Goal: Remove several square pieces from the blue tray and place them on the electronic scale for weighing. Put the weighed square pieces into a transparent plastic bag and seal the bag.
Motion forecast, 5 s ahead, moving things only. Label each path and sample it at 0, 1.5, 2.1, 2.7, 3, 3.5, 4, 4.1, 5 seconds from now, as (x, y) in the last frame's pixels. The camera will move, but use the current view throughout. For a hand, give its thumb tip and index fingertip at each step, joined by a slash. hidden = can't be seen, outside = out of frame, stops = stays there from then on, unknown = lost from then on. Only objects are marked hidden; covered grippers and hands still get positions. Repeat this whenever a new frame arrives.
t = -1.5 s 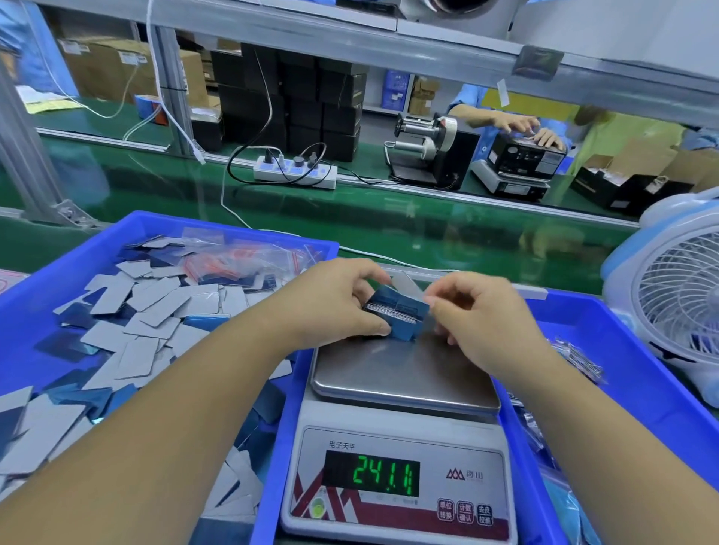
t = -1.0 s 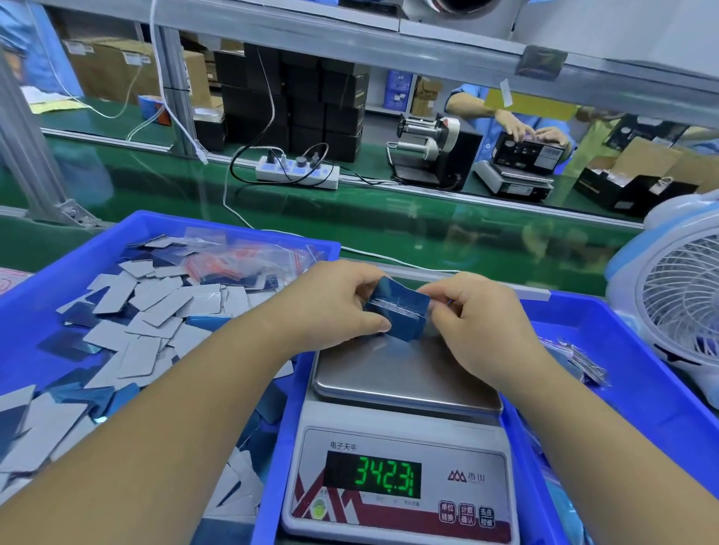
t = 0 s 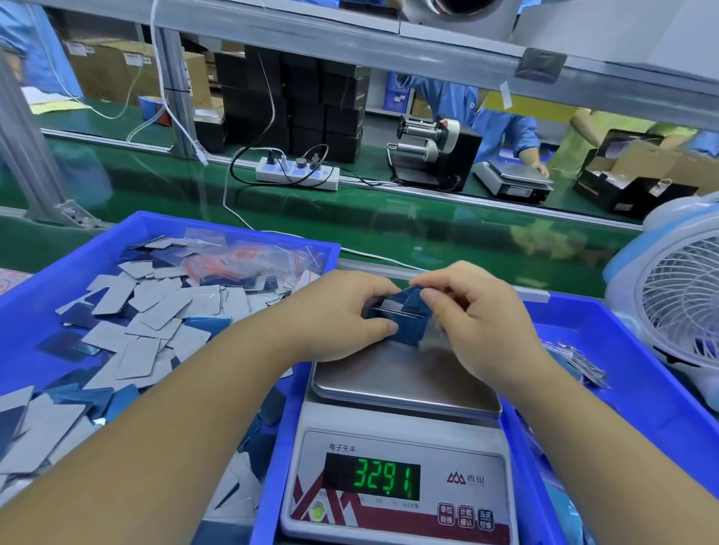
stack of blue square pieces: (401, 315) (430, 312) (419, 303) (402, 323) (404, 301) (440, 261) (441, 261) (438, 264) (411, 327)
small clear zip bag: hidden hidden hidden hidden (337, 241) (408, 246) (400, 260) (397, 266) (334, 230)
left hand: (394, 318)/(402, 311) (408, 336)/(419, 271) (387, 303)/(419, 252) (286, 283)/(300, 281) (329, 234)/(326, 231) (386, 261)/(387, 239) (414, 298)/(412, 300) (411, 310)/(413, 305) (373, 238)/(351, 280)
right hand: (429, 288)/(409, 283) (419, 315)/(409, 306) (413, 317)/(405, 308) (399, 332)/(392, 314) (395, 314)/(396, 297) (433, 273)/(426, 260) (437, 274)/(431, 254) (433, 277)/(427, 254) (406, 333)/(405, 329)

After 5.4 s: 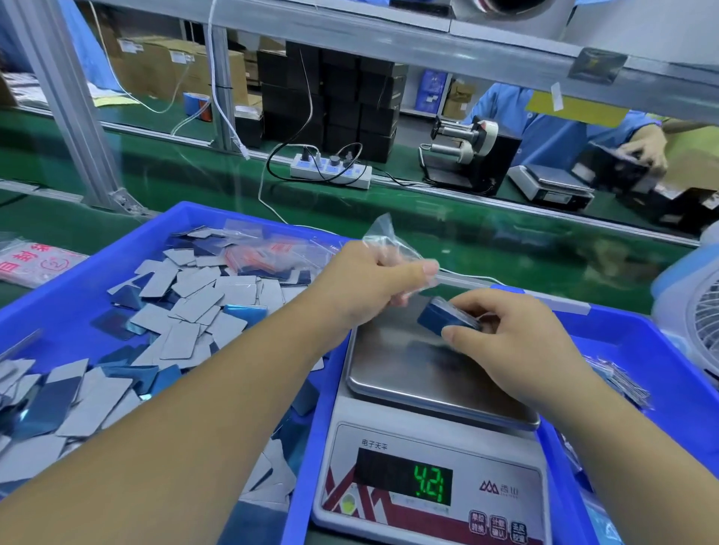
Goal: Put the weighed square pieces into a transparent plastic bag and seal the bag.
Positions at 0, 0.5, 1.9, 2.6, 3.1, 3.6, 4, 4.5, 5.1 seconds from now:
stack of blue square pieces: (448, 319) (453, 291) (456, 300) (443, 274) (438, 274) (443, 318) (456, 317) (461, 317) (457, 321)
small clear zip bag: (395, 245) (394, 245) (434, 242) (440, 260) (438, 267) (445, 306) (456, 308) (460, 310) (456, 313)
left hand: (439, 269)/(412, 292) (445, 241)/(445, 271) (457, 290)/(468, 285) (474, 299)/(486, 283) (477, 307)/(484, 279) (456, 301)/(457, 281) (448, 288)/(444, 281) (437, 295)/(440, 294) (439, 294)/(437, 293)
right hand: (442, 328)/(440, 323) (450, 307)/(450, 283) (445, 322)/(462, 282) (467, 282)/(477, 285) (474, 274)/(479, 282) (467, 288)/(477, 269) (479, 278)/(494, 263) (479, 277)/(493, 272) (471, 285)/(487, 275)

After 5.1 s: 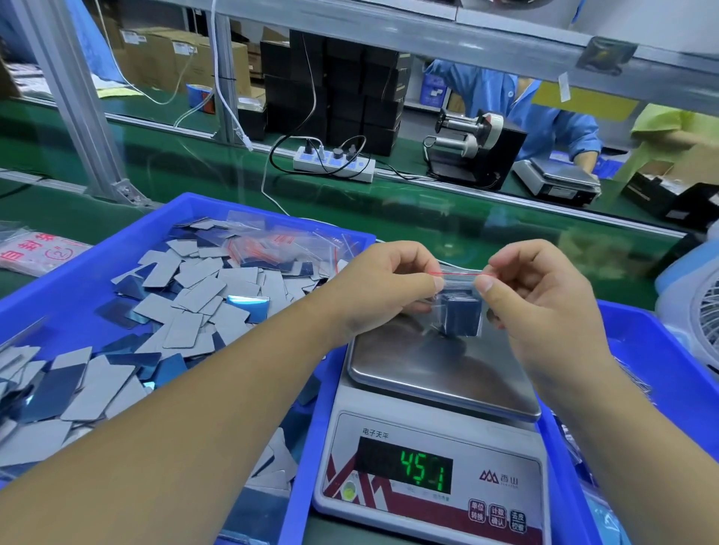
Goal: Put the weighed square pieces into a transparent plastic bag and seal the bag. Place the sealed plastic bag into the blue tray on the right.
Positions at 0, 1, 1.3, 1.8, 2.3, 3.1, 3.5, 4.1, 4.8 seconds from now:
stack of blue square pieces: (460, 312) (451, 324) (463, 312) (442, 330) (466, 330) (446, 340) (445, 340) (440, 340) (583, 373)
small clear zip bag: (458, 305) (452, 314) (463, 303) (443, 320) (465, 322) (443, 336) (441, 336) (436, 337) (576, 363)
left hand: (442, 285)/(440, 284) (450, 282)/(450, 282) (441, 279)/(438, 279) (457, 284)/(456, 283) (443, 296)/(436, 295) (433, 289)/(425, 297) (433, 266)/(417, 288) (438, 272)/(420, 292) (460, 294)/(447, 313)
right hand: (474, 277)/(490, 266) (474, 283)/(503, 277) (477, 278)/(517, 276) (457, 295)/(486, 289) (478, 295)/(516, 283) (449, 328)/(455, 313) (453, 311)/(456, 307) (430, 332)/(442, 313) (572, 342)/(599, 351)

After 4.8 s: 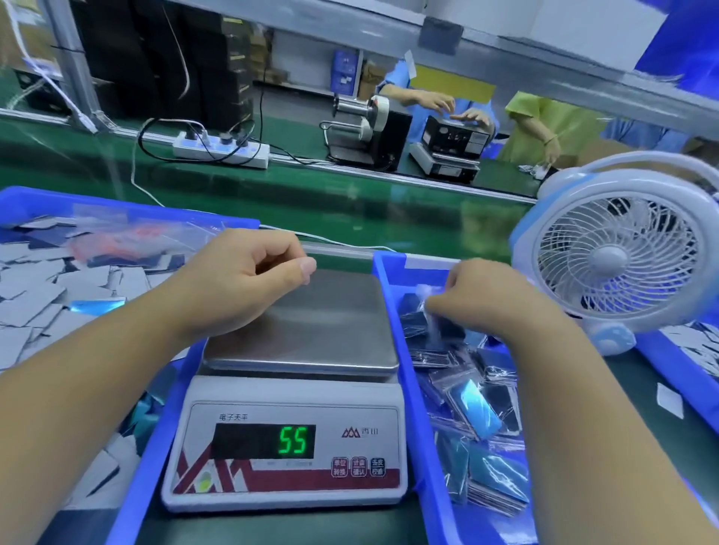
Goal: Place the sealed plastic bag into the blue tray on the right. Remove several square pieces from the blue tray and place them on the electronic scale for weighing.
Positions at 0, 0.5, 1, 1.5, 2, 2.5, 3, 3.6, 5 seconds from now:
handful of blue and white square pieces: hidden hidden hidden hidden hidden (163, 309) (119, 354) (119, 355) (270, 296)
left hand: (308, 263)/(301, 284) (269, 223)/(273, 245) (118, 358)/(114, 320) (182, 303)/(183, 258) (208, 333)/(205, 283) (187, 345)/(200, 288) (135, 384)/(164, 332) (149, 377)/(162, 320) (306, 292)/(319, 252)
right hand: (431, 299)/(453, 303) (318, 286)/(335, 293) (243, 306)/(250, 314) (231, 313)/(237, 323) (235, 315)/(242, 323) (238, 313)/(242, 322) (236, 317)/(238, 326) (237, 320)/(238, 329) (318, 235)/(312, 251)

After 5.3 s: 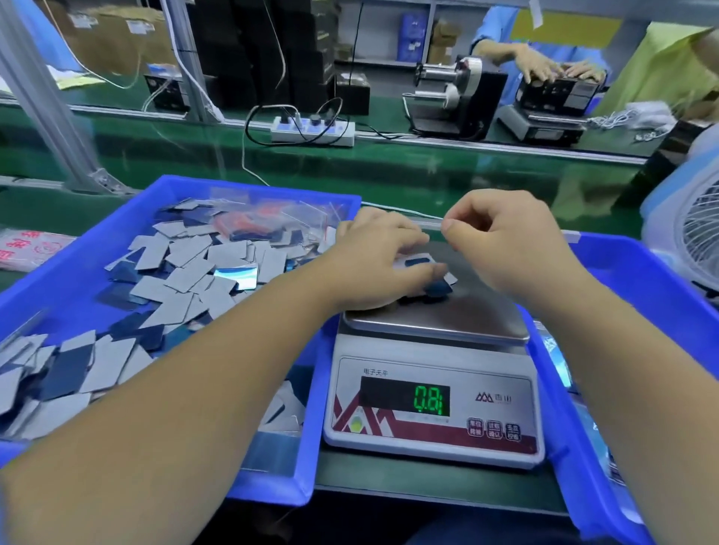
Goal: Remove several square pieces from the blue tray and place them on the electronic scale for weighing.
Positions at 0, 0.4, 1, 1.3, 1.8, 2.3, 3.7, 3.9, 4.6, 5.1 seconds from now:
small bunch of dark blue square pieces: hidden hidden hidden (306, 307) (424, 266) (417, 280) (417, 280) (417, 280) (417, 280) (424, 300)
single blue square piece: hidden hidden hidden hidden hidden hidden (315, 265) (373, 218) (423, 277) (419, 273)
left hand: (444, 264)/(433, 250) (331, 217)/(348, 214) (302, 338)/(314, 299) (312, 316)/(299, 295) (436, 286)/(440, 250) (310, 256)/(317, 250) (322, 235)/(315, 239) (365, 193)/(355, 195) (406, 250)/(411, 229) (432, 300)/(421, 247)
right hand: (449, 221)/(445, 236) (442, 232)/(439, 248) (436, 237)/(434, 253) (435, 240)/(433, 256) (466, 216)/(459, 230) (448, 232)/(446, 247) (446, 234)/(447, 249) (446, 225)/(449, 244) (425, 252)/(444, 252) (423, 289)/(445, 270)

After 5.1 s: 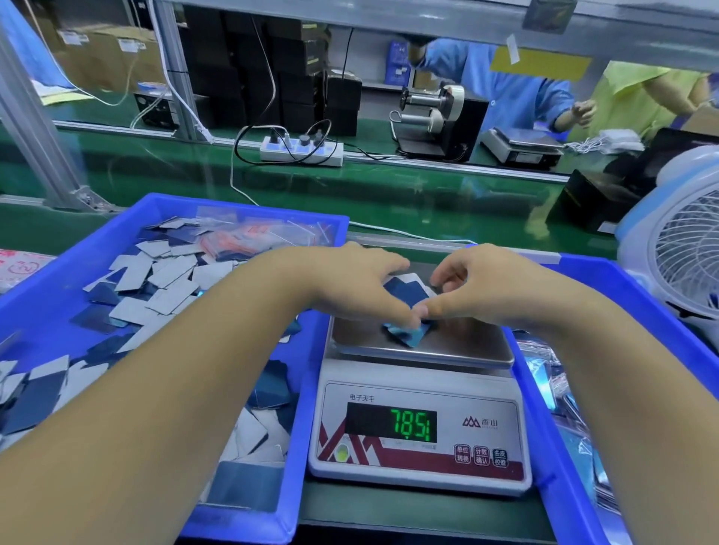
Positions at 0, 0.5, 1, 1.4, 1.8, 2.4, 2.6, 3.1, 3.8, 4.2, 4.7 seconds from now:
handful of blue and white square pieces: (409, 311) (411, 295) (429, 251) (423, 250) (427, 238) (421, 261) (416, 244) (413, 259) stops
small bunch of dark blue square pieces: (409, 330) (416, 317) hidden hidden hidden hidden hidden hidden hidden hidden hidden
left hand: (418, 324)/(407, 270) (413, 333)/(393, 285) (419, 294)/(423, 259) (403, 285)/(435, 249) (404, 272)/(434, 232) (410, 281)/(426, 254) (403, 267)/(421, 235) (399, 276)/(423, 237) (399, 278)/(421, 237) (399, 277)/(425, 233) (403, 280)/(429, 221)
right hand: (409, 313)/(431, 292) (410, 319)/(427, 287) (410, 296)/(412, 242) (412, 290)/(414, 252) (407, 291)/(414, 245) (441, 255)/(437, 253) (445, 243)/(436, 234) (441, 296)/(451, 290) (456, 267)/(451, 260) (446, 285)/(430, 277) (430, 253)/(422, 235)

